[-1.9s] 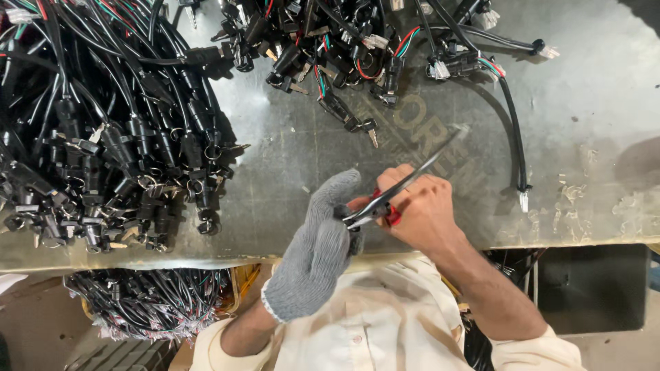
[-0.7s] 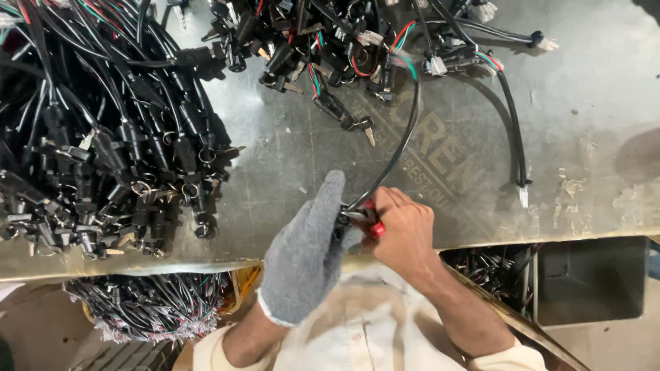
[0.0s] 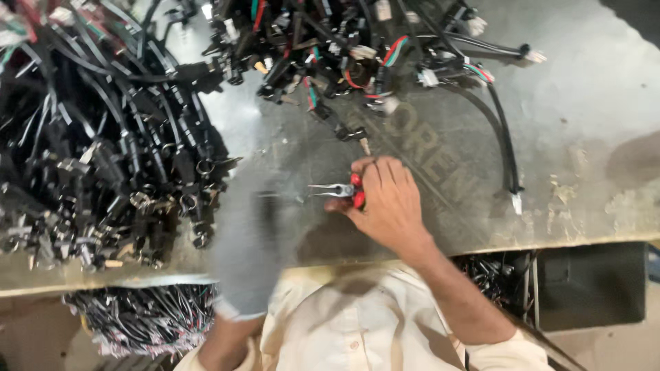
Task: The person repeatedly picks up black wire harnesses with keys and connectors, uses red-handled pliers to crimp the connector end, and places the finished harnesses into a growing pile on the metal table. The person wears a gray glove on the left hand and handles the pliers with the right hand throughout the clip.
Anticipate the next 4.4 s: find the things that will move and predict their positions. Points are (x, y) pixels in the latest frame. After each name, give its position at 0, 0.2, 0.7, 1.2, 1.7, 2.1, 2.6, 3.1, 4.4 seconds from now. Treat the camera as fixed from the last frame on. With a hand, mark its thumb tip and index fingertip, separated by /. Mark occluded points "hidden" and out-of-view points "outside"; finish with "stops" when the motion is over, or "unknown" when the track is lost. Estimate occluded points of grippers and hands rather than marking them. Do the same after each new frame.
red-handled pliers: (356, 191) (383, 175) stops
black key-switch wire harness: (263, 191) (104, 118) hidden hidden hidden hidden hidden hidden hidden
black key-switch wire harness: (499, 108) (499, 108) (459, 197) (314, 255) (327, 163) (477, 272) (325, 166) (315, 200) (309, 197)
left hand: (274, 198)/(256, 171) (148, 179)/(52, 152) (382, 236)/(388, 214) (372, 201)/(391, 201) (349, 189)/(366, 179) (448, 296)/(448, 277) (329, 193)/(337, 172) (346, 208)/(340, 189) (349, 230)/(358, 203)
right hand: (332, 211)/(361, 179) (433, 124)/(468, 105) (436, 192)/(449, 182) (335, 271)/(329, 271) (389, 193)/(395, 189) outside/(608, 254) (343, 203)/(334, 168) (379, 204)/(371, 182) (355, 215)/(366, 229)

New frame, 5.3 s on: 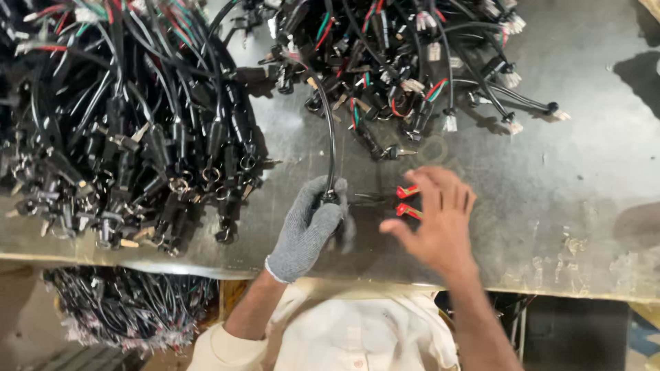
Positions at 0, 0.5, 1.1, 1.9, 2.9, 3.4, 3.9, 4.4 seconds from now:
red-handled pliers: (403, 202) (429, 244) (388, 245) (383, 247) (380, 247) (387, 256) (380, 236) (391, 246)
black key-switch wire harness: (332, 165) (406, 206) (411, 219) (391, 209) (390, 201) (415, 236) (395, 200) (414, 225)
left hand: (337, 211)/(341, 184) (382, 262)/(376, 210) (375, 281)/(373, 209) (369, 272)/(351, 212) (335, 246)/(349, 205) (366, 288)/(377, 234) (367, 244)/(357, 191) (363, 271)/(373, 219)
right hand: (371, 231)/(403, 185) (391, 248)/(389, 224) (377, 256)/(374, 231) (361, 255)/(371, 230) (365, 255)/(377, 239) (359, 255)/(365, 238) (373, 241)/(381, 225) (360, 237)/(375, 231)

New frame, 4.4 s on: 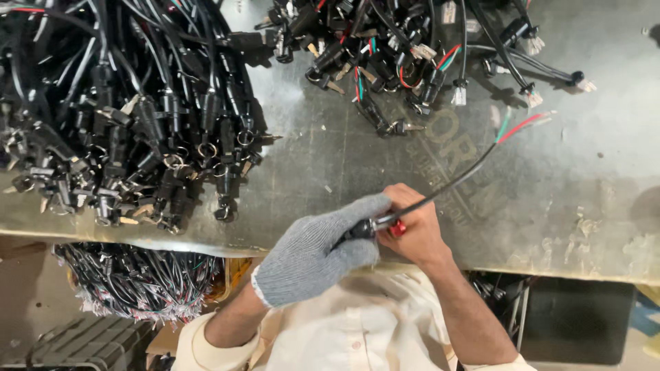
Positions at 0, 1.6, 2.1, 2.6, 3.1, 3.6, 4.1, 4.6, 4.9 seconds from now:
red-handled pliers: (396, 225) (413, 186) stops
bunch of black wire harnesses: hidden hidden (395, 2) outside (409, 46) (455, 81) outside (395, 146) (401, 145)
left hand: (366, 250)/(377, 198) (336, 34)/outside (331, 15)/outside (379, 50)/outside (414, 116)/(419, 107) (369, 154)/(344, 113) (389, 166)/(392, 124) (306, 126)/(296, 92) (300, 86)/(274, 78)

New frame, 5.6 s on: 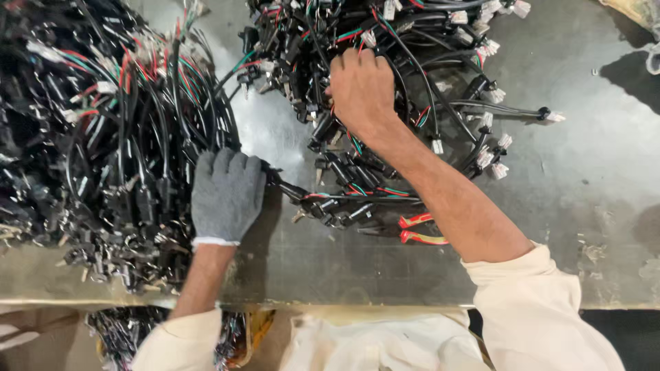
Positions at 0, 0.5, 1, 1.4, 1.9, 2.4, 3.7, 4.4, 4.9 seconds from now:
bunch of black wire harnesses: hidden (409, 68) (410, 74) (438, 51) (434, 186) (377, 138) (408, 185) (410, 204) (410, 204)
small bunch of black wire harnesses: hidden hidden hidden hidden hidden hidden hidden (487, 82) (427, 123)
left hand: (261, 173)/(249, 166) (269, 166)/(257, 164) (272, 168)/(260, 171) (299, 174)/(277, 147) (391, 195)/(385, 154) (340, 171)/(335, 146) (384, 172)/(384, 165) (391, 236)/(382, 189) (395, 236)/(387, 198)
right hand: (318, 84)/(333, 60) (466, 55)/(467, 52) (401, 92)/(422, 88) (454, 79)/(458, 76) (452, 206)/(440, 167) (403, 175)/(395, 107) (607, 27)/(589, 50) (486, 98)/(493, 82) (426, 137)/(422, 115)

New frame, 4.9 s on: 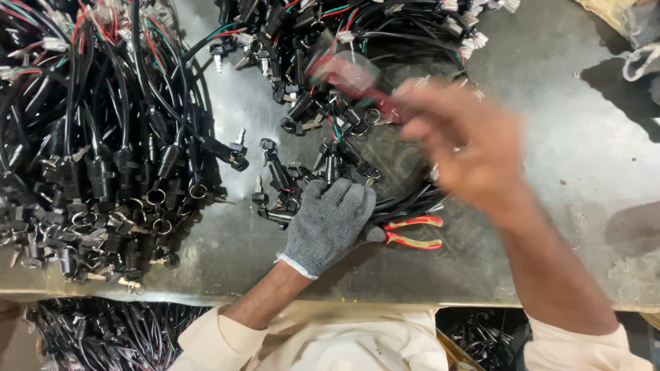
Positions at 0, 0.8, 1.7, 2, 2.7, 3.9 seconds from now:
small bunch of black wire harnesses: (412, 111) (398, 194) (385, 163) stops
black key-switch wire harness: hidden hidden (416, 214) (372, 287) (381, 309) (329, 250)
left hand: (372, 231)/(367, 191) (380, 233)/(370, 191) (341, 192)/(360, 180) (324, 241)/(340, 232) (461, 353)/(457, 336) (366, 261)/(349, 229)
right hand: (411, 125)/(408, 101) (446, 11)/(446, 22) (476, 179)/(421, 182) (380, 327)/(385, 298) (507, 344)/(464, 369) (390, 256)/(380, 230)

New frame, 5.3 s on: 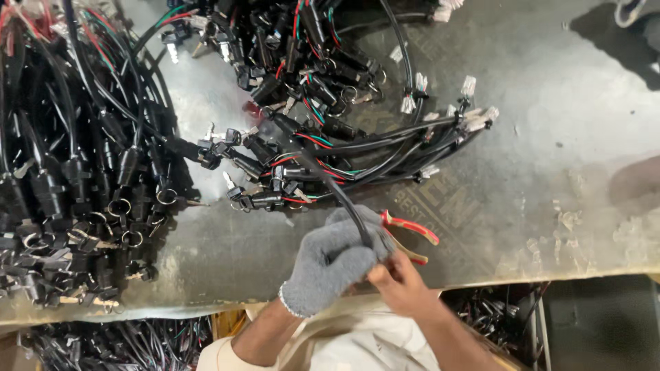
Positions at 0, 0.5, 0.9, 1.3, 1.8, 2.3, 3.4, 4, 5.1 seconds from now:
red-handled pliers: (397, 231) (391, 228) (456, 249) (388, 238) (381, 243) (379, 254) (430, 198) stops
black key-switch wire harness: (359, 222) (341, 188) (393, 216) (394, 224) (374, 208) (376, 207) (167, 150) hidden hidden
black key-switch wire harness: hidden hidden hidden hidden hidden hidden hidden (415, 206) (446, 309)
left hand: (374, 255)/(382, 246) (331, 233)/(343, 219) (354, 251)/(376, 230) (337, 252)/(343, 221) (363, 262)/(338, 205) (352, 261)/(339, 211) (231, 196)/(198, 147) (371, 263)/(383, 240) (439, 299)/(447, 280)
right hand: (376, 265)/(363, 234) (366, 251)/(400, 216) (412, 242)/(417, 229) (377, 236)/(385, 222) (373, 252)/(382, 234) (373, 265)/(384, 240) (337, 158)/(333, 138) (409, 202)/(391, 185) (556, 287)/(526, 304)

